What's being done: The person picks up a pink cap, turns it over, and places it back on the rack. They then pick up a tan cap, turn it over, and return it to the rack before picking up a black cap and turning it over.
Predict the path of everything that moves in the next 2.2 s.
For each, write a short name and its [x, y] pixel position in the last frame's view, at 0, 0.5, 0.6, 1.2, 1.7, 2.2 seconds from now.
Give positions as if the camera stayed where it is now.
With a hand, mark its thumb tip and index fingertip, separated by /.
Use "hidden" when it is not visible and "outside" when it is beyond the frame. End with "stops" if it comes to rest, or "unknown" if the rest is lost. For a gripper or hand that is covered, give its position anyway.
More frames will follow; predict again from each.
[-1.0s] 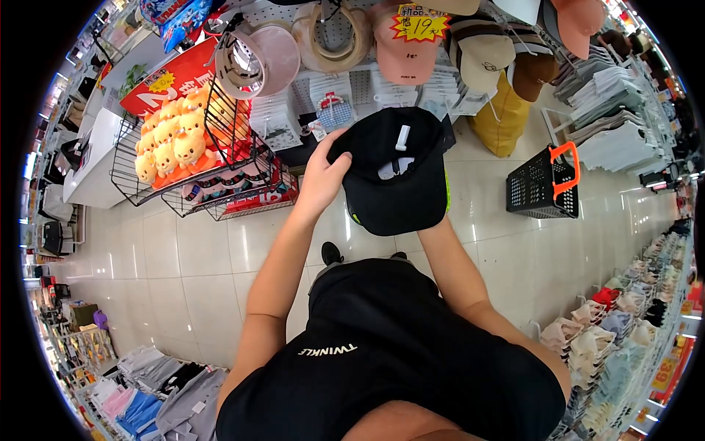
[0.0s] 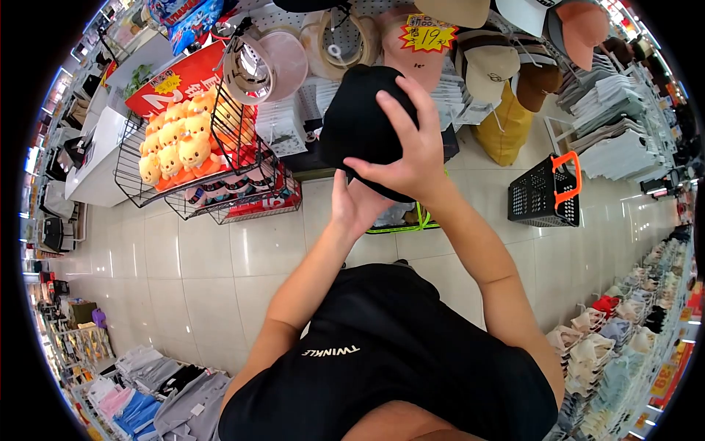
black baseball cap: [371, 127] [370, 118] [373, 116] [410, 136] [382, 161] [361, 158]
left hand: [339, 163]/[382, 151] [341, 156]/[397, 146] [343, 157]/[399, 150] [341, 177]/[387, 173] [343, 173]/[359, 163] [332, 165]/[329, 154]
right hand: [359, 158]/[382, 95] [355, 166]/[364, 118] [360, 162]/[374, 109] [459, 103]/[425, 92] [421, 128]/[386, 123] [416, 146]/[406, 129]

